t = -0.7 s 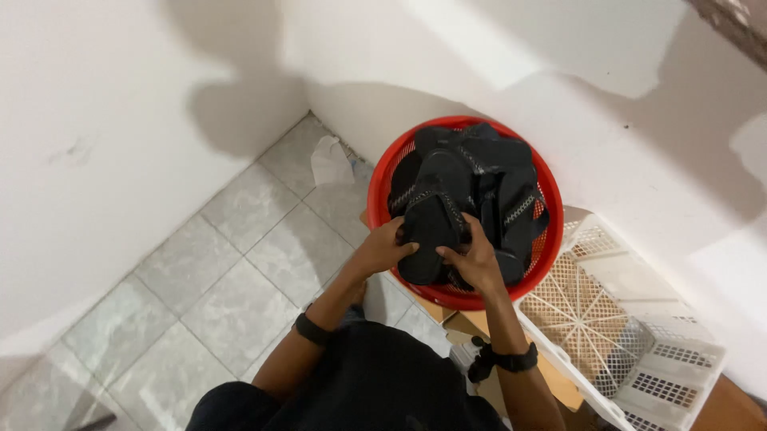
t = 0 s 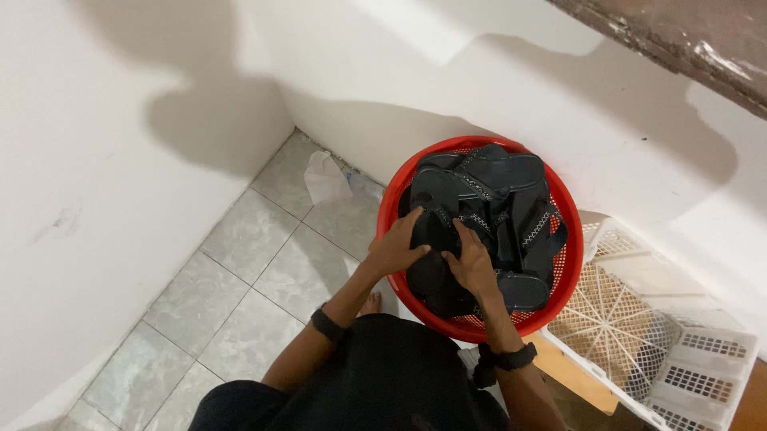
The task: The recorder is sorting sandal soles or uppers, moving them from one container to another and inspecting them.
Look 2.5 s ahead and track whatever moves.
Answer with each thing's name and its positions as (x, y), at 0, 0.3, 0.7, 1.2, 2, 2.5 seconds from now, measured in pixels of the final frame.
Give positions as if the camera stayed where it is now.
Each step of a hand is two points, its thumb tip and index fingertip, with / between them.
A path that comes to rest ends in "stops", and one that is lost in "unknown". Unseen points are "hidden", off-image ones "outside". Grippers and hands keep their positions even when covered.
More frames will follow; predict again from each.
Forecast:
black flip-flop sandal: (433, 248) (437, 244) (437, 240) (466, 253) hidden hidden
left hand: (427, 250)/(415, 208) (437, 254)/(430, 216) (424, 258)/(426, 230) (454, 236)/(459, 205) outside outside
right hand: (444, 254)/(457, 219) (440, 253)/(458, 213) (441, 271)/(446, 229) (494, 289)/(531, 259) outside outside

